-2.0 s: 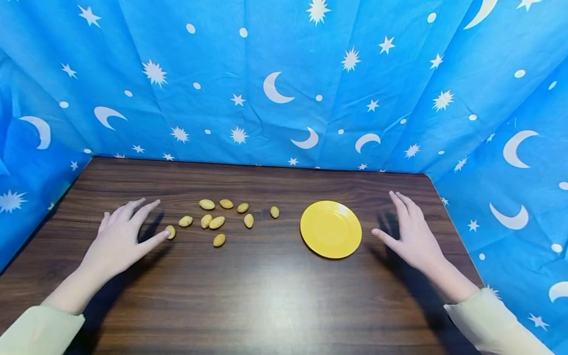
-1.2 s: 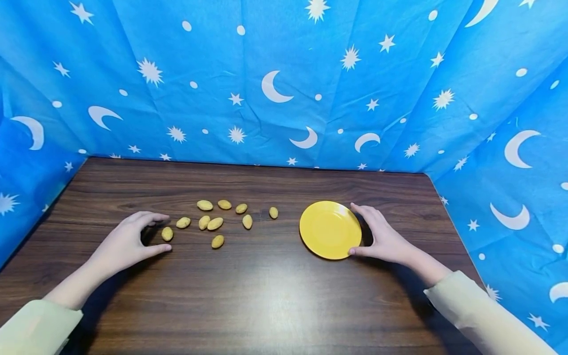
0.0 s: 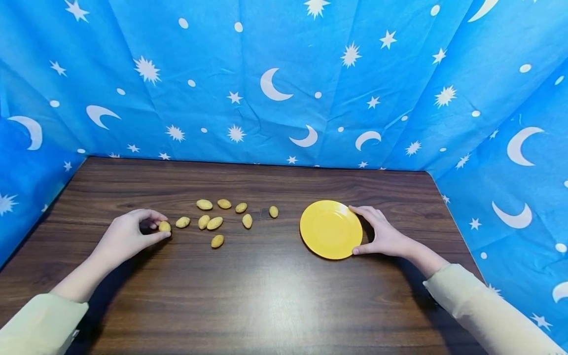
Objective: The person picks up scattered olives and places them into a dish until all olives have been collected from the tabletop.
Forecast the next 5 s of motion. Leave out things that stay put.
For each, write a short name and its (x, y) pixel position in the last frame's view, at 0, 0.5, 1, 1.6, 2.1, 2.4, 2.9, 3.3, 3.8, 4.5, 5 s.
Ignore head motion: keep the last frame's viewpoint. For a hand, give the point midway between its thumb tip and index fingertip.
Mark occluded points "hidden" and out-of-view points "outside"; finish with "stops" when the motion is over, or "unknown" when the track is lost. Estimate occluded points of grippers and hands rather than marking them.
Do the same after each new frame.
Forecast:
yellow-green olive: (164, 227) (186, 214) (229, 208) (282, 217) (315, 223) (323, 230) (325, 236) stops
left hand: (160, 225) (181, 213) (222, 207) (273, 218) (305, 224) (313, 231) (313, 237) (314, 235) (305, 217) (275, 205) (267, 209)

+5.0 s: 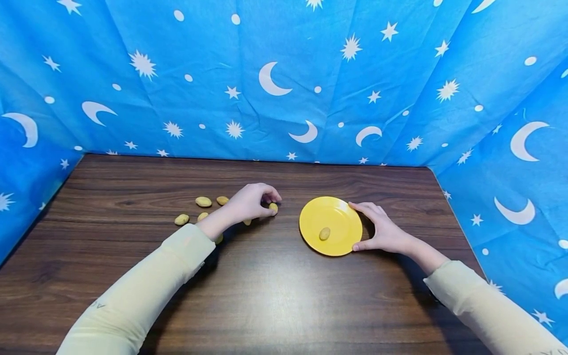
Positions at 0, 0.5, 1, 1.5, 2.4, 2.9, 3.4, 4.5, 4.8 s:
yellow-green olive: (273, 208) (273, 208) (273, 209) (281, 207) (312, 222) (316, 227) stops
left hand: (266, 206) (264, 208) (264, 209) (273, 207) (303, 222) (306, 228) (306, 226) (258, 202) (248, 206)

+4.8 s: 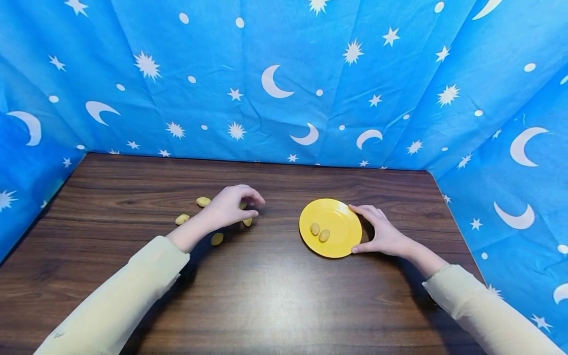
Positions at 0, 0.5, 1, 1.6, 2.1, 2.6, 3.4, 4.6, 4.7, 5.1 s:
yellow-green olive: (248, 222) (248, 222) (247, 220) (247, 215) (259, 210) (284, 208) (310, 215) (318, 221) stops
left hand: (249, 207) (241, 214) (241, 218) (241, 215) (253, 210) (277, 209) (302, 215) (308, 220) (308, 220) (301, 211)

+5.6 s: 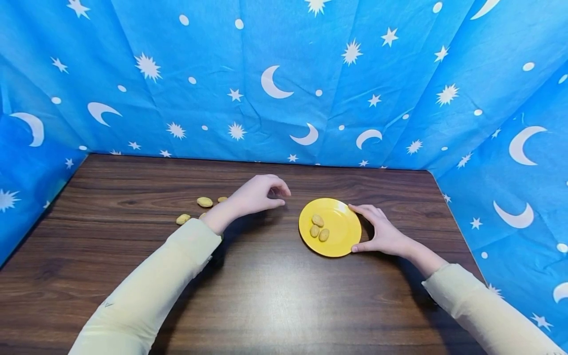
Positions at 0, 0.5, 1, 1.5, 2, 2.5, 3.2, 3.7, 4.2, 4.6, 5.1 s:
yellow-green olive: (242, 206) (242, 206) (242, 206) (242, 205) (242, 206) (245, 205) (277, 208) (298, 213) (319, 220) (331, 228) (334, 235)
left hand: (275, 199) (254, 196) (239, 198) (236, 201) (233, 205) (237, 204) (268, 208) (289, 214) (310, 221) (321, 229) (324, 235)

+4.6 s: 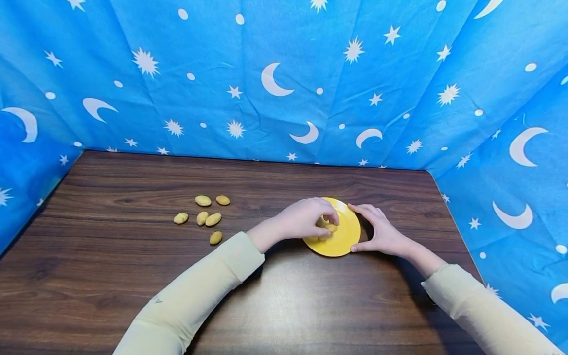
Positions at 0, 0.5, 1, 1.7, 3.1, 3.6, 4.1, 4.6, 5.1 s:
yellow-green olive: (330, 228) (333, 234) stops
left hand: (321, 228) (323, 235) (322, 238) (323, 236) (261, 210) (232, 207) (212, 221) (211, 231) (209, 237)

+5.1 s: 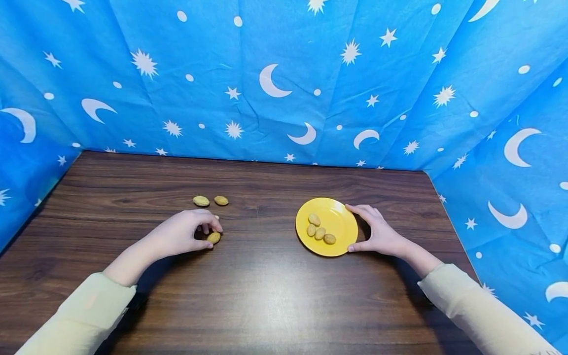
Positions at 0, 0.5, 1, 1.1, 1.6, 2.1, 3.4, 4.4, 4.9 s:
yellow-green olive: (214, 238) (214, 238) (224, 236) (227, 233) (245, 226) (262, 219) (317, 223) (334, 229) (333, 231)
left hand: (208, 237) (206, 238) (216, 235) (219, 234) (238, 226) (254, 219) (306, 225) (323, 228) (323, 230)

